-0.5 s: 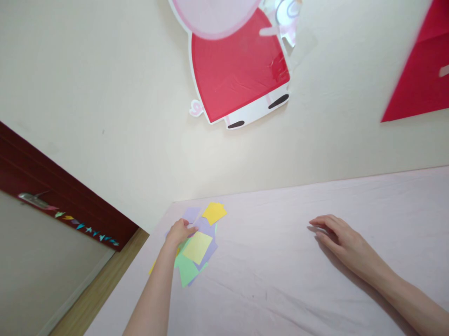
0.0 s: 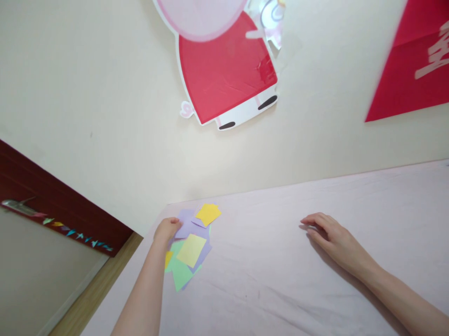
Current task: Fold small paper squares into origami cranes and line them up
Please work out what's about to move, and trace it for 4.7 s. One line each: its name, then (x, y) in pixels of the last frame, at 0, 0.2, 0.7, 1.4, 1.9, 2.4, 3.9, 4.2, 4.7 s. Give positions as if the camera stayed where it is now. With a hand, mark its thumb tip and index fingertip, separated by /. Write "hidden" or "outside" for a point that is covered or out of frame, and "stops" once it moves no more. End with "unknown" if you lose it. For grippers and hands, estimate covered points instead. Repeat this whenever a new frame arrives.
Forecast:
purple paper square: (185, 227) (193, 199) (307, 257) (306, 258) (307, 257) (306, 257) (307, 256) stops
left hand: (183, 217)/(179, 214) (193, 209)/(195, 208) (301, 282)/(309, 264) (304, 292)/(303, 264) (313, 292)/(306, 262) (313, 290)/(304, 261) (317, 292)/(303, 267) (316, 294)/(302, 269) (316, 293)/(310, 266)
right hand: (310, 230)/(303, 226) (313, 224)/(307, 213) (322, 265)/(324, 276) (314, 249)/(309, 254) (312, 245)/(309, 253) (311, 244)/(308, 251) (319, 261)/(307, 250) (342, 265)/(320, 249) (323, 257)/(321, 246)

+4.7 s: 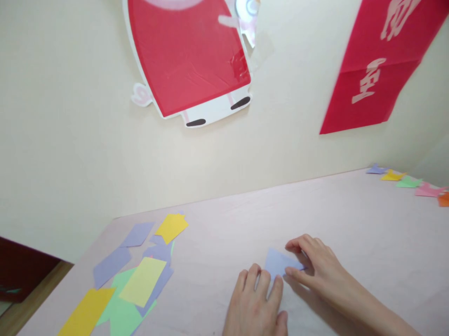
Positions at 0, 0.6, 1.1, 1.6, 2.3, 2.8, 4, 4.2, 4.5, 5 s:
purple paper square: (280, 264) (278, 266) (275, 268) (277, 273) (279, 283) (270, 270) (266, 270) (266, 270) (271, 268) (271, 269)
left hand: (288, 309)/(281, 278) (266, 305)/(260, 278) (261, 297)/(262, 256) (293, 329)/(275, 270) (285, 315)/(274, 284) (276, 315)/(269, 278) (287, 316)/(273, 280) (286, 314)/(274, 279) (286, 314)/(277, 282) (284, 311)/(276, 283)
right hand: (292, 265)/(289, 254) (293, 272)/(280, 256) (292, 270)/(281, 264) (295, 273)/(293, 282) (294, 297)/(290, 305) (273, 259)/(267, 256) (270, 255)/(267, 260) (270, 257)/(267, 261) (284, 273)/(268, 263) (284, 273)/(268, 262)

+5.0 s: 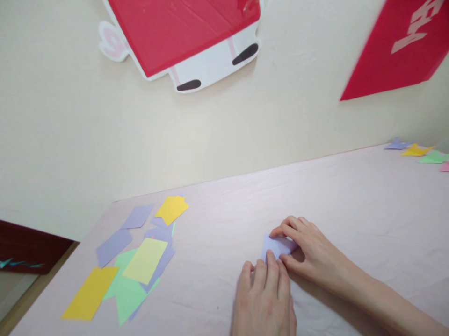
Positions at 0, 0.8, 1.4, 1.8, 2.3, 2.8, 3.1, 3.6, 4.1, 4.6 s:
purple paper square: (276, 248) (278, 247) (275, 251) (275, 252) (281, 260) (268, 247) (266, 246) stops
left hand: (289, 288)/(281, 262) (292, 290)/(282, 260) (283, 295)/(270, 271) (260, 301)/(255, 276) (283, 292)/(274, 246) (258, 271)/(258, 239) (281, 293)/(270, 255) (298, 306)/(272, 258) stops
right hand: (290, 253)/(273, 242) (313, 242)/(288, 232) (290, 246)/(278, 234) (291, 260)/(276, 239) (299, 250)/(293, 263) (275, 241)/(279, 247) (273, 235)/(269, 239) stops

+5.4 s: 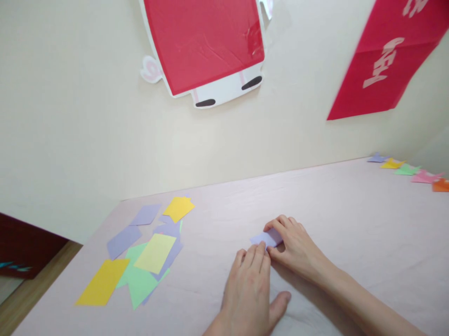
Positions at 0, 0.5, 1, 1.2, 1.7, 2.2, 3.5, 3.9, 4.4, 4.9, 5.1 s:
purple paper square: (265, 240) (266, 241) (266, 239) (266, 242) (277, 239) (283, 242) (271, 245) stops
left hand: (292, 293)/(272, 252) (290, 292)/(274, 255) (292, 293)/(272, 254) (283, 293)/(261, 258) (266, 244)/(276, 228) (278, 243)/(282, 246) (267, 273)/(266, 255) (297, 305)/(275, 258) (299, 305)/(274, 255) stops
right hand: (274, 245)/(266, 234) (287, 244)/(268, 233) (280, 242)/(269, 228) (288, 241)/(269, 226) (301, 245)/(278, 224) (304, 242)/(281, 234) (277, 238)/(279, 243) (271, 235)/(269, 237) stops

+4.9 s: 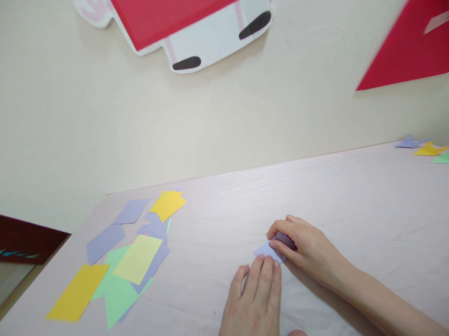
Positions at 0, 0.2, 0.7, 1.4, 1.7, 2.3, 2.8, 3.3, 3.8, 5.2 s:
purple paper square: (271, 250) (271, 250) (270, 250) (274, 248) (274, 249) (274, 250) (273, 252) (274, 247) (268, 252) (271, 241)
left hand: (308, 332)/(279, 265) (310, 332)/(279, 267) (310, 329)/(280, 266) (309, 322)/(283, 266) (312, 324)/(282, 267) (315, 322)/(290, 266) (285, 303)/(278, 289) (290, 285)/(287, 267) (258, 292)/(258, 277) (263, 236)/(261, 231)
right hand: (274, 240)/(271, 242) (274, 240)/(272, 243) (276, 242)/(271, 243) (289, 256)/(273, 247) (289, 259)/(273, 247) (294, 254)/(275, 243) (305, 243)/(274, 224) (280, 249)/(271, 237) (281, 250)/(272, 240) (300, 239)/(290, 222)

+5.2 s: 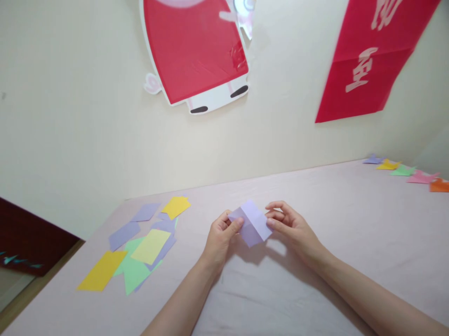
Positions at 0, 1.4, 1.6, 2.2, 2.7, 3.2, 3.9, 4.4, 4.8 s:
purple paper square: (250, 223) (246, 224) (246, 229) (244, 229) (244, 229) (245, 227) (255, 234) (251, 234) (254, 232)
left hand: (244, 218)/(245, 219) (242, 221)/(243, 215) (253, 229)/(252, 221) (249, 225)/(248, 225) (247, 224)/(247, 225) (247, 222)/(246, 224) (253, 228)/(254, 221) (255, 230)/(254, 223) (258, 235)/(258, 226)
right hand: (267, 218)/(265, 212) (259, 221)/(256, 223) (258, 222)/(256, 224) (255, 224)/(254, 216) (254, 224)/(254, 225) (255, 224)/(256, 226) (260, 217)/(259, 221) (261, 217)/(260, 222) (262, 212)/(262, 219)

